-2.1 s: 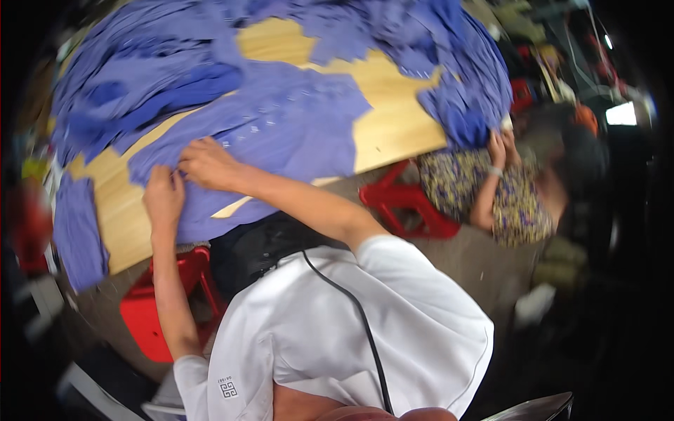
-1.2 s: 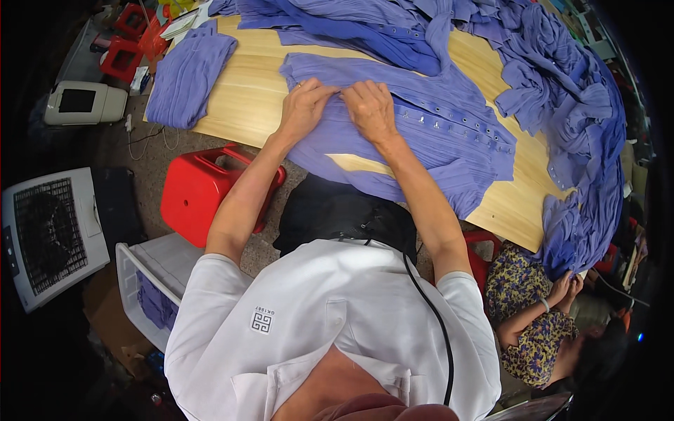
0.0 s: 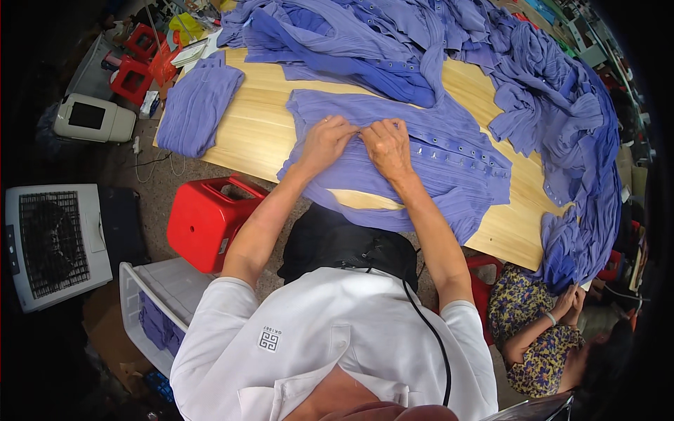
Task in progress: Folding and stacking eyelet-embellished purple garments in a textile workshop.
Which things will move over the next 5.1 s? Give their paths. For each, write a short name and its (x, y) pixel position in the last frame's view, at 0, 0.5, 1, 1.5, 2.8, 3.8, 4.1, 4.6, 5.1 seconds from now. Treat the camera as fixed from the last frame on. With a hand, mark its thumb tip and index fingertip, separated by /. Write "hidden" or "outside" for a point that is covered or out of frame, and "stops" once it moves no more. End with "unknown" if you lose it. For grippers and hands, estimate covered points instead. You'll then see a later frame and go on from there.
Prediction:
left hand: (353, 134)/(357, 129) (355, 144)/(359, 134) (367, 135)/(369, 128) (373, 139)/(377, 129) (385, 134)/(386, 129) (387, 136)/(391, 133) (386, 135)/(391, 132) (389, 144)/(395, 135) (398, 142)/(399, 138)
right hand: (363, 136)/(366, 135) (373, 152)/(374, 142) (380, 147)/(377, 141) (383, 146)/(380, 139) (394, 146)/(392, 139) (399, 143)/(400, 140) (396, 141)/(400, 138) (402, 145)/(404, 141) (405, 151)/(405, 145)

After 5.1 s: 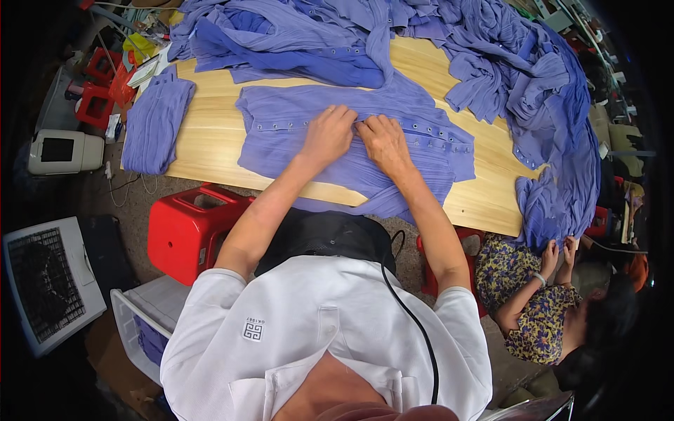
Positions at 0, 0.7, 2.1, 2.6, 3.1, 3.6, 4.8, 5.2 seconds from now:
left hand: (352, 126)/(352, 122) (355, 129)/(359, 123) (370, 141)/(375, 128) (385, 130)/(387, 127) (386, 129)/(388, 125) (386, 131)/(388, 127) (396, 137)/(400, 134) (394, 137)/(400, 135)
right hand: (361, 134)/(360, 128) (366, 130)/(368, 128) (388, 145)/(389, 134) (395, 139)/(393, 134) (392, 136)/(393, 132) (393, 133)/(398, 131) (407, 144)/(408, 141) (407, 146)/(407, 142)

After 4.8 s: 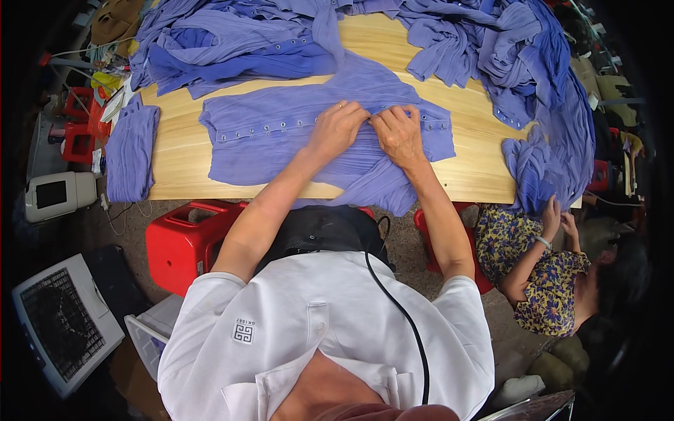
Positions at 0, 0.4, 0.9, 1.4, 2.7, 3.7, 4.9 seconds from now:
left hand: (362, 119)/(365, 116) (359, 120)/(364, 117) (359, 137)/(369, 123) (368, 121)/(371, 115) (387, 143)/(388, 132) (396, 125)/(400, 121) (412, 127)/(416, 123)
right hand: (375, 125)/(375, 122) (375, 126)/(374, 123) (383, 142)/(385, 127) (391, 132)/(389, 125) (407, 142)/(409, 135) (406, 128)/(409, 125) (420, 133)/(422, 130)

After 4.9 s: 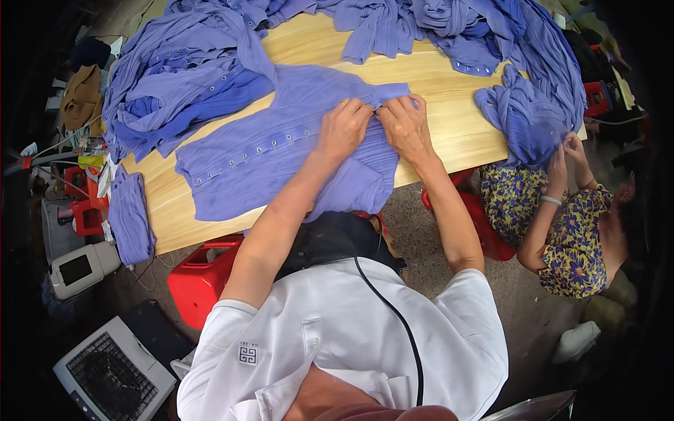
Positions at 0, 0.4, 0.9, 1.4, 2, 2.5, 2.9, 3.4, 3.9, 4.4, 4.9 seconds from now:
left hand: (368, 115)/(371, 109) (370, 121)/(374, 114) (387, 113)/(383, 109) (387, 112)/(388, 107) (388, 113)/(388, 109) (388, 110)/(387, 107) (388, 110)/(387, 108) (388, 113)/(389, 108) (389, 114)/(392, 109) (385, 110)/(391, 103) (393, 123)/(395, 117)
right hand: (380, 117)/(381, 114) (383, 120)/(385, 116) (396, 121)/(395, 111) (398, 118)/(396, 112) (396, 112)/(399, 110) (395, 112)/(398, 107) (397, 116)/(398, 110) (399, 113)/(400, 110) (399, 113)/(400, 111) (400, 109)/(397, 103) (408, 127)/(407, 112)

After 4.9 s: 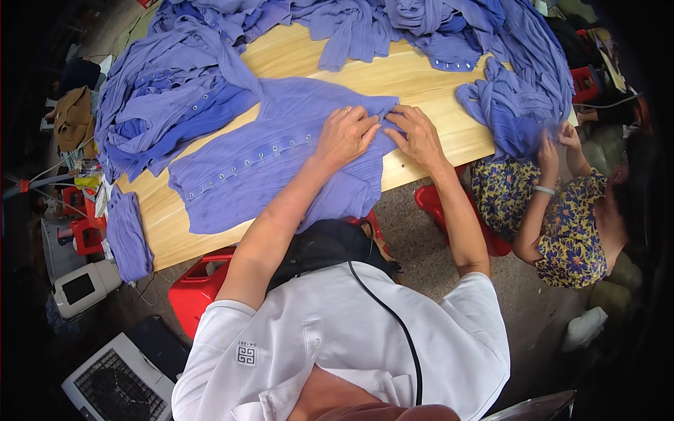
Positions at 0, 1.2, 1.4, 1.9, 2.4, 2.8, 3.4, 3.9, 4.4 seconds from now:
purple ribbed long-sleeve top with eyelets: (288, 149) (291, 149) (292, 148) (289, 151) (274, 155) (277, 155) (281, 157) (264, 165) (262, 162)
left hand: (375, 127)/(377, 121) (388, 116)/(388, 113) (388, 116)/(389, 112) (382, 146)/(387, 121) (222, 194)/(193, 175) (231, 191)/(201, 174) (324, 244)/(316, 234) (232, 308)/(226, 301) (189, 285)/(190, 278)
right hand: (390, 129)/(389, 114) (396, 119)/(398, 115) (399, 117)/(400, 113) (405, 124)/(404, 112) (370, 135)/(372, 97) (369, 141)/(371, 97) (358, 210)/(357, 163) (374, 163)/(377, 158) (358, 178)/(344, 156)

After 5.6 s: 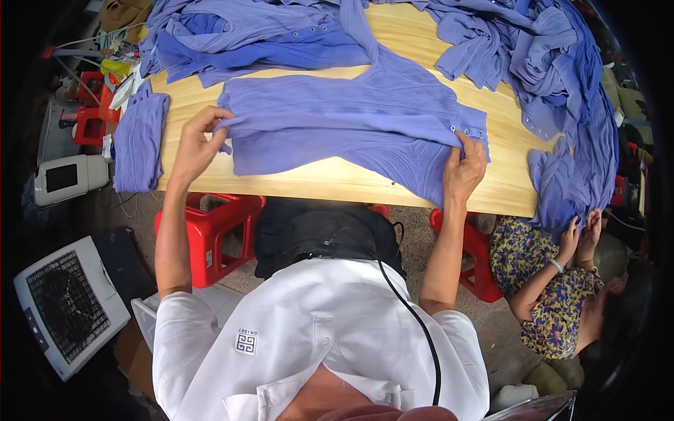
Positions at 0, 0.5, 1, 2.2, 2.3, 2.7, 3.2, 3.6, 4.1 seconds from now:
purple ribbed long-sleeve top with eyelets: (356, 121) (344, 118) (357, 125) (360, 123) (362, 124) (359, 125) (368, 118) (373, 119) (382, 123)
left hand: (224, 130)/(230, 120) (233, 129)/(239, 123) (266, 143)/(264, 115) (309, 92)/(305, 77) (345, 52)/(327, 43) (355, 10)/(351, 9) outside outside outside
right hand: (456, 148)/(456, 132) (455, 140)/(450, 133) (440, 142)/(436, 125) (422, 106)/(430, 87) (414, 81)/(424, 68) (414, 77)/(423, 73) (438, 79)/(451, 77) (441, 81)/(453, 74) (451, 80)/(450, 75)

